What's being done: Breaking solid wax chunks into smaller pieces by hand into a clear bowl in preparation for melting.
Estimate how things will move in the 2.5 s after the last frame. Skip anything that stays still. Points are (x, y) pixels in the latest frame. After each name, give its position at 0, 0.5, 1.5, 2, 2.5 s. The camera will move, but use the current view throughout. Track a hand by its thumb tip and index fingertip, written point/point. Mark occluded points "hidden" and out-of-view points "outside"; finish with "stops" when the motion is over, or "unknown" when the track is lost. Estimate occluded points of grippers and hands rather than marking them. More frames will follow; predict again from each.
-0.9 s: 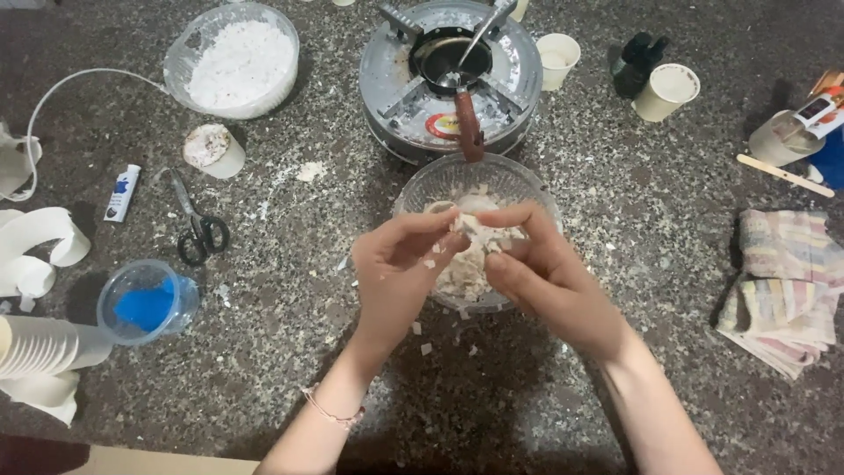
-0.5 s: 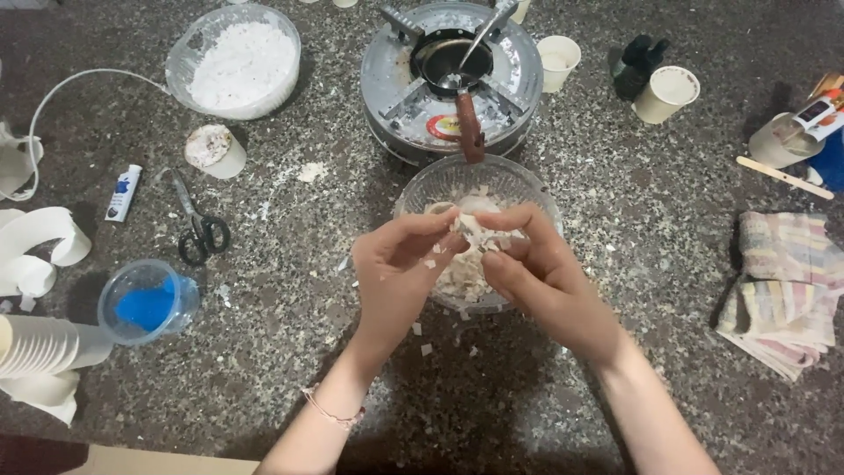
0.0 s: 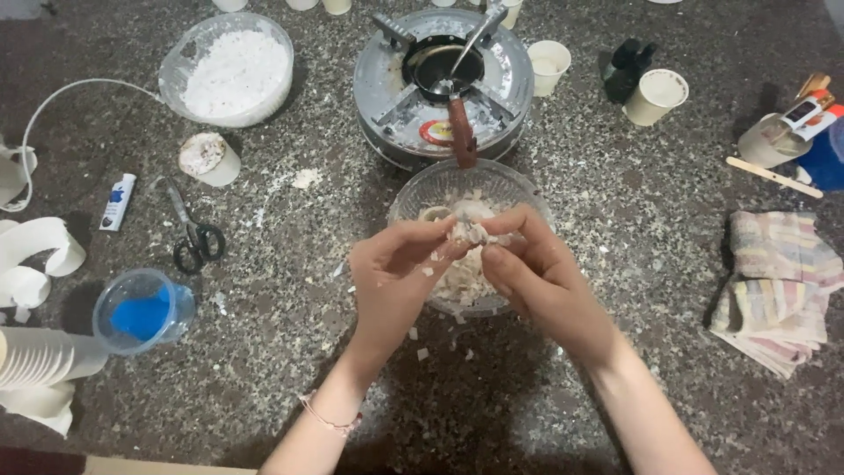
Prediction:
right hand: (490, 252)/(478, 247) (490, 250)/(473, 229) (485, 266)/(457, 223) (490, 270)/(463, 227) (498, 263)/(479, 248)

